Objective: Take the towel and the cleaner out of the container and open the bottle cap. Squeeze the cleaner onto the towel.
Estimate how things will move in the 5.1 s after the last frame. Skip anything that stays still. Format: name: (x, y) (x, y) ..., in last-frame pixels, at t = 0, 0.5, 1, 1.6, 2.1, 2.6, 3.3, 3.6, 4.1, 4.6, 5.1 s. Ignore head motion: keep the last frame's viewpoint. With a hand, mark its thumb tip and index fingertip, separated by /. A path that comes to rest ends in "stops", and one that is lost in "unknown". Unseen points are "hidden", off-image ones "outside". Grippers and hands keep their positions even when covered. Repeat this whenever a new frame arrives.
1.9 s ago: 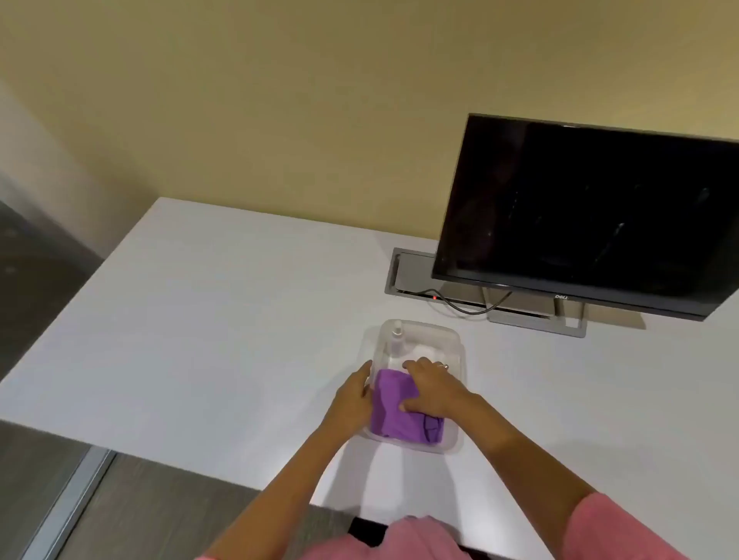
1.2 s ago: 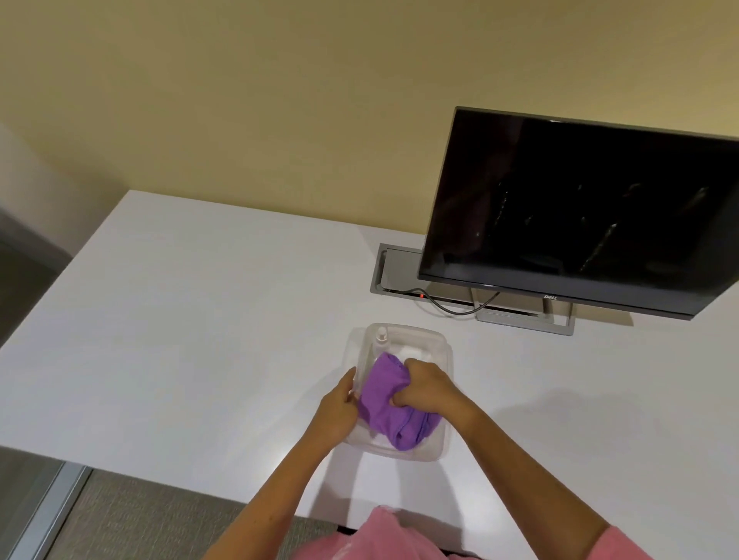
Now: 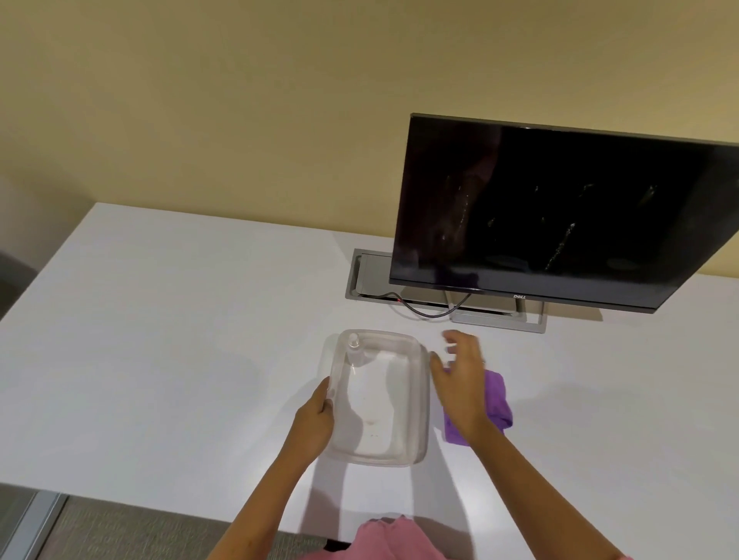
purple towel: (492, 404) (492, 404) (492, 404) (492, 404) (492, 404) (492, 404) (492, 404) (492, 404) (490, 404) (514, 416) (539, 411)
small white cleaner bottle: (354, 350) (357, 349) (371, 357) (453, 402) (556, 411) (636, 406) (624, 408) (615, 410) (606, 413) stops
small clear bottle cap: (353, 341) (355, 339) (362, 332) (430, 388) (534, 403) (539, 402) (543, 401) stops
left hand: (325, 399)/(331, 375) (328, 395)/(339, 375) (343, 355)/(339, 320) (437, 387)/(439, 386) (540, 402)/(536, 398) (554, 413)/(553, 420) (548, 407)/(545, 392) (558, 413)/(555, 389) (496, 441)/(484, 387) (495, 397)/(483, 391) (519, 398)/(513, 371)
right hand: (424, 357)/(432, 339) (347, 354)/(361, 336) (363, 374)/(366, 355) (448, 413)/(440, 388) (560, 424)/(551, 405) (625, 413)/(624, 399) (613, 413)/(618, 403) (605, 428)/(617, 399) (558, 466)/(559, 461) (535, 414)/(527, 418) (556, 406)/(540, 389)

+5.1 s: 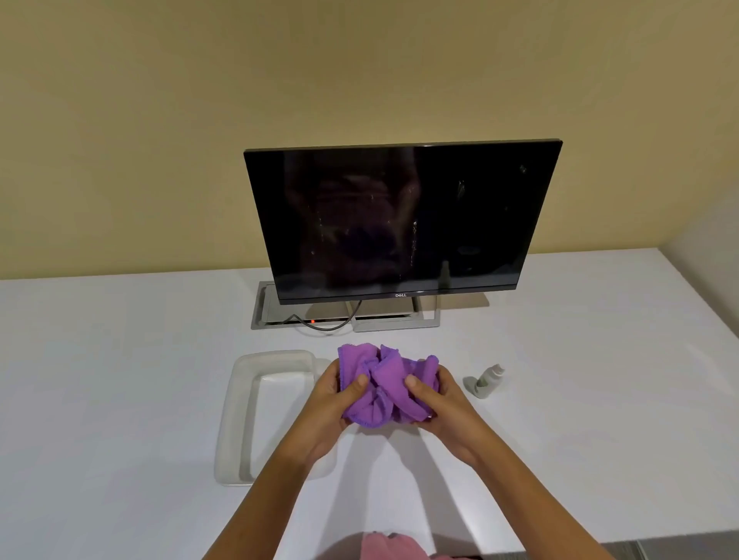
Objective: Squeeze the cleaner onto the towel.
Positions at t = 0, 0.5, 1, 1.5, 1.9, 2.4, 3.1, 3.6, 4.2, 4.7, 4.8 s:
purple towel: (387, 384) (384, 369) (407, 363) (363, 356) (375, 359) (367, 366) (385, 342) (403, 369) (384, 424) (382, 417) (381, 415)
left hand: (368, 376)/(370, 356) (328, 371)/(329, 348) (400, 327)/(400, 301) (392, 316)/(392, 327) (388, 308)/(398, 310) (376, 310)/(382, 302) (335, 304)/(327, 302) (365, 314)/(371, 311) (366, 376)/(374, 381) (362, 370)/(367, 373) (361, 369)/(366, 372)
right hand: (407, 378)/(407, 370) (437, 369)/(415, 330) (412, 317)/(395, 304) (433, 339)/(424, 307) (422, 323)/(410, 314) (405, 350)/(410, 335) (443, 324)/(451, 318) (458, 310)/(451, 304) (492, 356)/(499, 346) (475, 376)/(484, 370) (476, 373)/(482, 375)

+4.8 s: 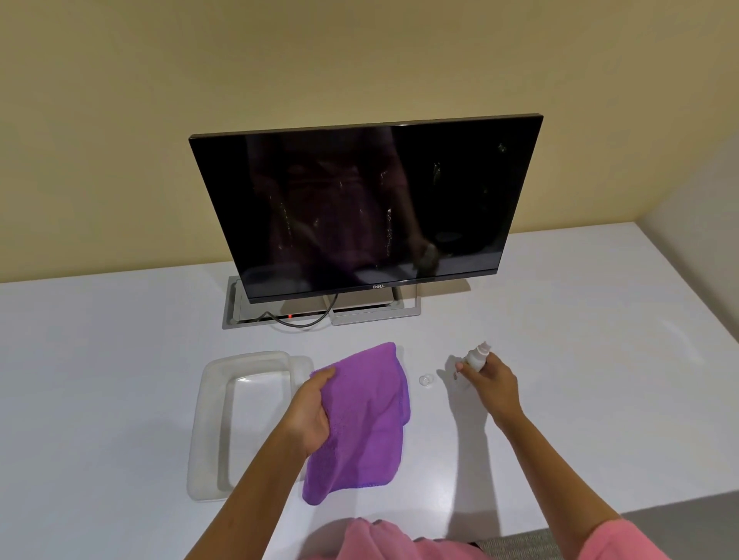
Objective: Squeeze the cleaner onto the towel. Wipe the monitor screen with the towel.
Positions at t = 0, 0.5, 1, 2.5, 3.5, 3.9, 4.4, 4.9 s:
purple towel: (361, 420) (355, 419) (354, 420) (360, 422) (373, 421) (384, 417) (387, 405) (415, 384)
small white cleaner bottle: (475, 361) (446, 380) (400, 399) (408, 392) (499, 361) (501, 370) stops
left hand: (339, 370)/(345, 373) (333, 370)/(342, 368) (341, 366)/(356, 366) (337, 363)/(359, 365) (359, 384)/(366, 393) (374, 398)/(379, 402) (364, 359)/(371, 363) (395, 313)/(402, 330)
right hand: (459, 364)/(465, 366) (447, 358)/(427, 354) (376, 408)/(381, 349) (403, 406)/(392, 357) (490, 363)/(498, 358) (490, 376)/(496, 362) (544, 330)/(544, 312) (400, 344)/(400, 348)

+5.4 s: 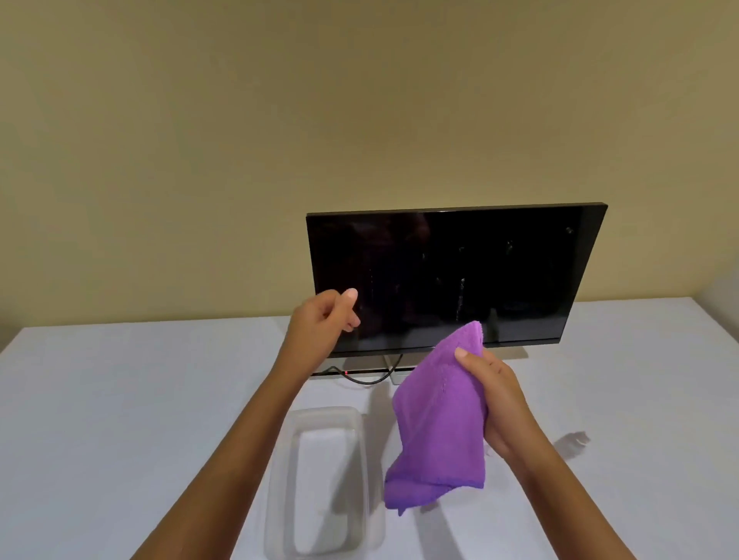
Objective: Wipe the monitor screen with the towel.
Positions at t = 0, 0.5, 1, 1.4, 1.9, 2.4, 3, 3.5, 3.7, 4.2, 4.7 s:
purple towel: (441, 421) (398, 298) (405, 276) (371, 289) (420, 285) (363, 278) (420, 286) (396, 279) (387, 278) (491, 276) (508, 270)
left hand: (352, 292)/(356, 320) (312, 203)/(321, 224) (318, 207)/(317, 226) (317, 208)/(318, 227) (317, 208)/(318, 226) (315, 206)/(320, 226) (315, 208)/(317, 228) (329, 210)/(331, 230) (321, 209)/(324, 228) (423, 194)/(411, 226) (421, 196)/(413, 219)
right hand: (452, 353)/(444, 359) (405, 255)/(410, 262) (360, 253)/(387, 224) (321, 277)/(317, 245) (393, 253)/(414, 226) (320, 257)/(320, 222) (423, 242)/(447, 221) (346, 261)/(348, 222) (347, 259)/(342, 221) (481, 243)/(503, 212) (462, 250)/(476, 213)

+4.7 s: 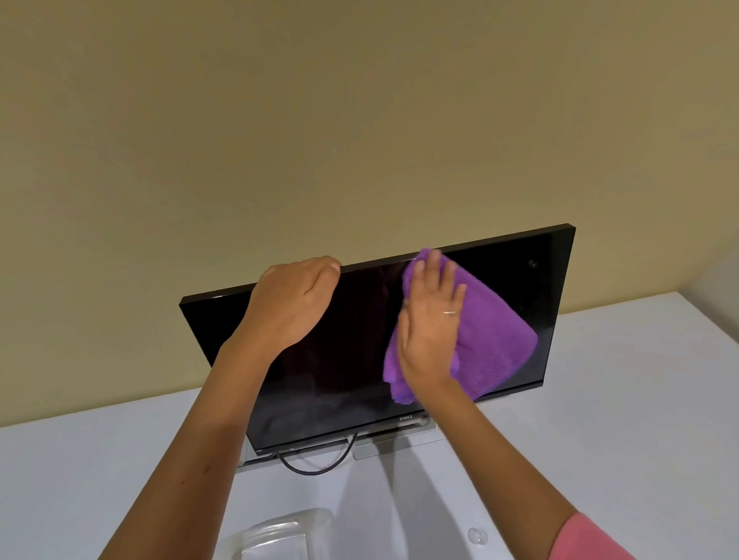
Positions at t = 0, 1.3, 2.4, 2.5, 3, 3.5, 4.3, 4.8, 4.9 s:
purple towel: (464, 333) (541, 344) (531, 358) (525, 353) (441, 385) (509, 354) (411, 402) (387, 381) (349, 386)
left hand: (330, 259)/(324, 292) (352, 287)/(344, 262) (351, 290)/(345, 262) (350, 287)/(347, 261) (346, 288)/(352, 264) (340, 285)/(349, 266) (253, 310)/(278, 268) (207, 326)/(234, 278) (208, 315)/(234, 273)
right hand: (403, 308)/(414, 261) (534, 315)/(551, 273) (515, 332)/(529, 293) (484, 334)/(491, 289) (390, 379)/(374, 341) (490, 311)/(513, 278) (361, 391)/(357, 349) (334, 354)/(338, 311) (295, 363)/(286, 320)

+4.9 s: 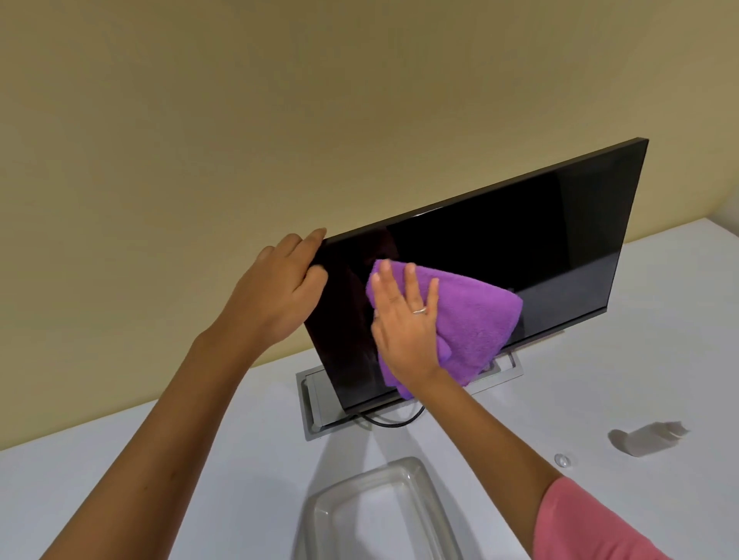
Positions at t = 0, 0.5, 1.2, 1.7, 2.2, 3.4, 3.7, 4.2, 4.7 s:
purple towel: (446, 323) (415, 359) (412, 373) (423, 406) (450, 415) (443, 389) (423, 414) (416, 419) (517, 370)
left hand: (316, 260)/(324, 221) (313, 242)/(323, 223) (303, 246)/(318, 225) (303, 250)/(316, 220) (314, 265)/(325, 227) (318, 266)/(327, 233) (319, 267)/(326, 233) (319, 267)/(326, 234) (323, 273)/(320, 237)
right hand: (383, 311)/(375, 266) (359, 386)/(327, 370) (359, 370)/(343, 357) (375, 456)/(350, 420) (409, 464)/(392, 411) (476, 333)/(483, 315) (427, 357)/(429, 358) (388, 387)/(386, 373) (537, 324)/(541, 309)

